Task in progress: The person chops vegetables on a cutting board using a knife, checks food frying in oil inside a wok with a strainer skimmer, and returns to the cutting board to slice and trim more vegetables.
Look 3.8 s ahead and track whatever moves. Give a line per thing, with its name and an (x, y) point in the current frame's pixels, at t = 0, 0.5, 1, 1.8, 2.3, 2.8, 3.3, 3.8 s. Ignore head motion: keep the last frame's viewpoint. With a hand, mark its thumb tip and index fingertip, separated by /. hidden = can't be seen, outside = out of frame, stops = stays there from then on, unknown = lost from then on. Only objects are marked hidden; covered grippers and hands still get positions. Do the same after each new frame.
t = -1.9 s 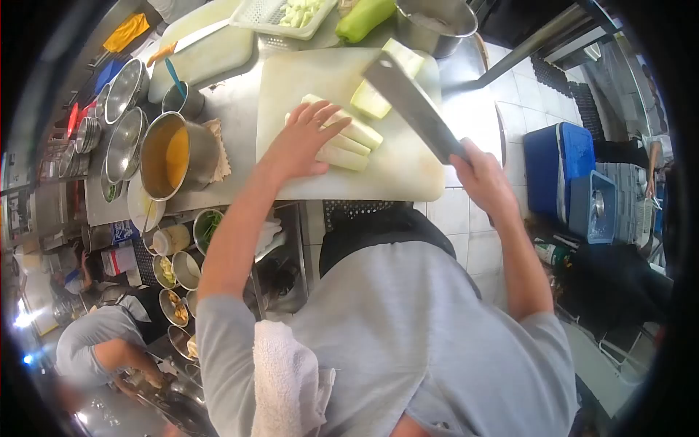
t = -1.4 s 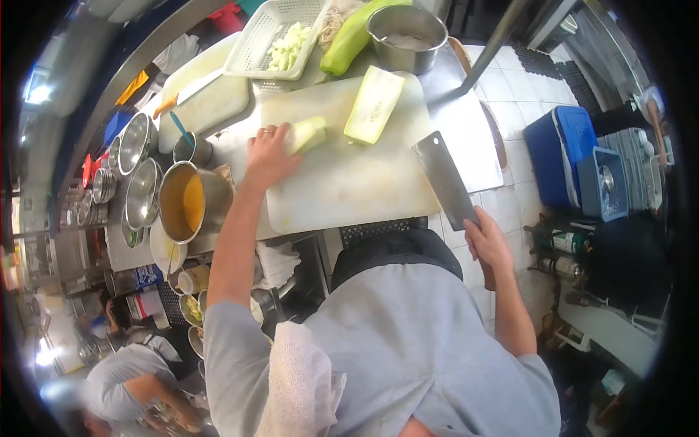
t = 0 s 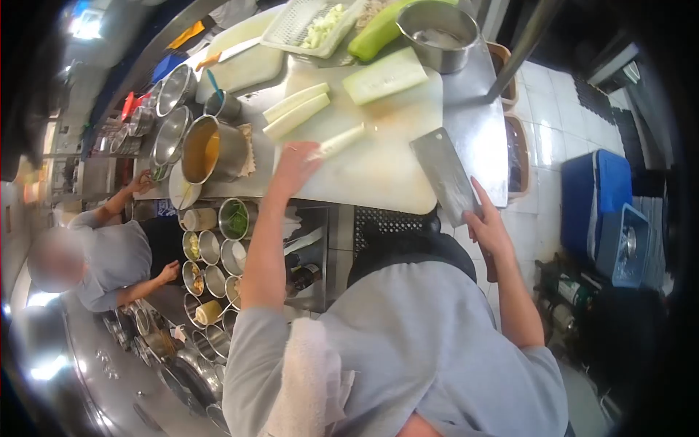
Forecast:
steel cleaver: (446, 177) (445, 149) (438, 173) (414, 174) (391, 181) (374, 186) (361, 213) (527, 230)
pale green gourd strip: (336, 143) (390, 160) (384, 161) (373, 167) (375, 165) (377, 161) stops
white seedy gourd core sliver: hidden hidden hidden (380, 160) (379, 160) (367, 164) (359, 139) (515, 158)
left hand: (319, 161)/(317, 146) (377, 169)/(374, 158) (376, 168)/(373, 158) (359, 176)/(357, 166) (355, 175)/(353, 170) (354, 173)/(352, 168) (341, 155)/(337, 146) (491, 159)/(490, 148)
right hand: (467, 213)/(471, 183) (461, 185)/(470, 153) (453, 207)/(460, 175) (434, 205)/(438, 172) (413, 215)/(418, 182) (390, 221)/(399, 188) (388, 244)/(388, 208) (522, 275)/(540, 248)

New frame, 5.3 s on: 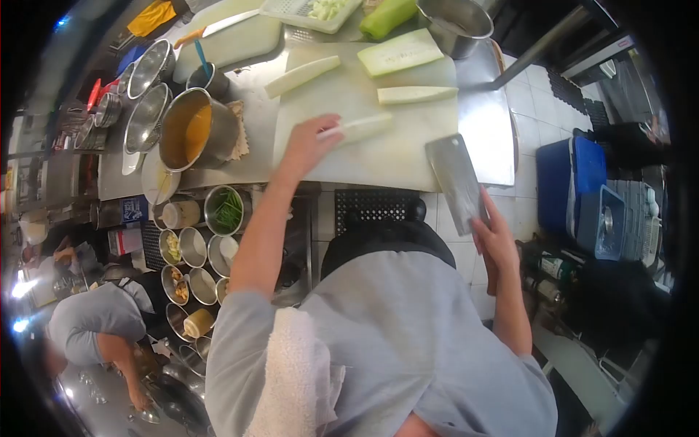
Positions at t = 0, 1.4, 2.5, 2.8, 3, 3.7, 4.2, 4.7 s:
steel cleaver: (455, 184) (415, 149) (370, 162) (359, 166) (362, 177) (473, 193) (487, 194) (475, 179)
pale green gourd strip: (355, 130) (363, 143) (366, 144) (369, 142) (366, 143) (365, 142) (365, 142) (374, 138)
white seedy gourd core sliver: hidden (364, 137) (353, 140) (352, 139) (355, 145) (470, 142) hidden hidden
left hand: (339, 134)/(336, 121) (355, 148)/(351, 140) (336, 157)/(332, 150) (337, 156)/(334, 149) (339, 157)/(337, 151) (476, 132)/(472, 130) (541, 107)/(532, 102) (367, 161)/(364, 159)
right hand: (473, 221)/(481, 186) (440, 183)/(438, 147) (396, 197)/(396, 162) (384, 202)/(385, 166) (377, 206)/(376, 170) (484, 235)/(494, 201) (500, 214)/(499, 181) (495, 214)/(496, 181)

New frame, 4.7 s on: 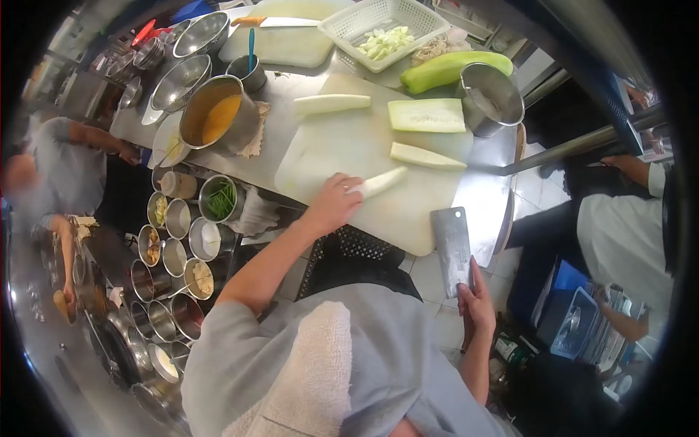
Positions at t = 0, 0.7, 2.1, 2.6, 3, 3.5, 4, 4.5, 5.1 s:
steel cleaver: (452, 251) (440, 254) (377, 181) (368, 187) (356, 192) (347, 207) (332, 204) (385, 226) (450, 246)
pale green gourd strip: (374, 186) (426, 169) stops
pale green gourd strip: (332, 104) (337, 125) (345, 175) (342, 180) (350, 178) stops
white seedy gourd core sliver: hidden hidden (346, 169) (346, 171) (344, 171) (345, 179) (343, 166) (452, 166) (541, 174)
left hand: (360, 204)/(358, 201) (322, 128)/(321, 123) (337, 180)/(334, 176) (329, 182)/(328, 175) (326, 184)/(323, 177) (322, 184)/(321, 178) (329, 180)/(325, 173) (307, 148)/(299, 138) (541, 187)/(536, 181)
right hand: (459, 288)/(471, 259) (435, 290)/(457, 266) (394, 215)/(400, 183) (386, 222)/(392, 189) (374, 225)/(380, 194) (361, 236)/(367, 204) (341, 230)/(347, 199) (403, 273)/(411, 238) (465, 270)/(464, 240)

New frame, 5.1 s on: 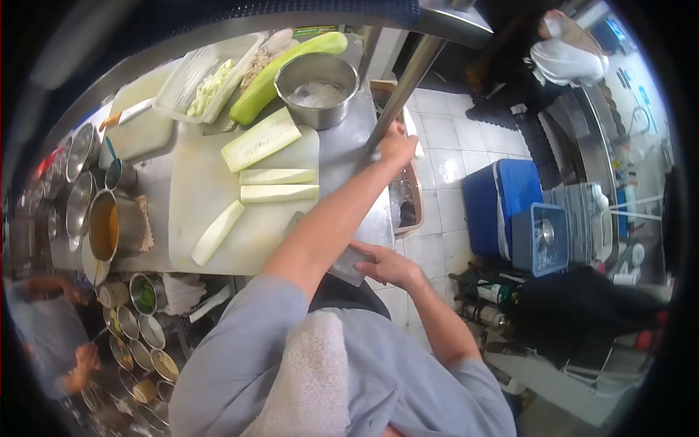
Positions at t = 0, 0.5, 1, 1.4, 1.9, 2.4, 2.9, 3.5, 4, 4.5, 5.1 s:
steel cleaver: (333, 253) (329, 244) (333, 248) (351, 256) (329, 243) (336, 262) (333, 238) (253, 204) (235, 212) (238, 211) (223, 202)
pale green gourd strip: (276, 176) (276, 176) (276, 176) (276, 176) (276, 176) (293, 175) (230, 199) (216, 207) (203, 216) (214, 203) (205, 218)
pale green gourd strip: (280, 193) (280, 193) (280, 193) (280, 193) (280, 193) (295, 186) (235, 208) (223, 216) (216, 216) (223, 209) (225, 211)
pale green gourd strip: (217, 232) (221, 226) (217, 232) (217, 232) (221, 227) (289, 195) (233, 220) (226, 232) (221, 225) (222, 228) (227, 222)
left hand: (416, 142)/(408, 139) (212, 231)/(209, 229) (396, 215)/(396, 209) (412, 145)/(410, 143) (220, 248)/(207, 226) (274, 202)/(282, 170) (233, 233)/(223, 198) (237, 235)/(212, 210) (234, 229)/(212, 203) (221, 228)/(215, 211) (224, 223)/(218, 204)
right hand: (360, 268)/(347, 240) (368, 261)/(353, 233) (362, 268)/(356, 244) (363, 261)/(352, 235) (368, 260)/(355, 235) (364, 294)/(366, 264) (351, 283)/(352, 265) (291, 247)/(275, 217) (272, 252)/(258, 223) (270, 243)/(270, 229) (264, 238)/(257, 223)

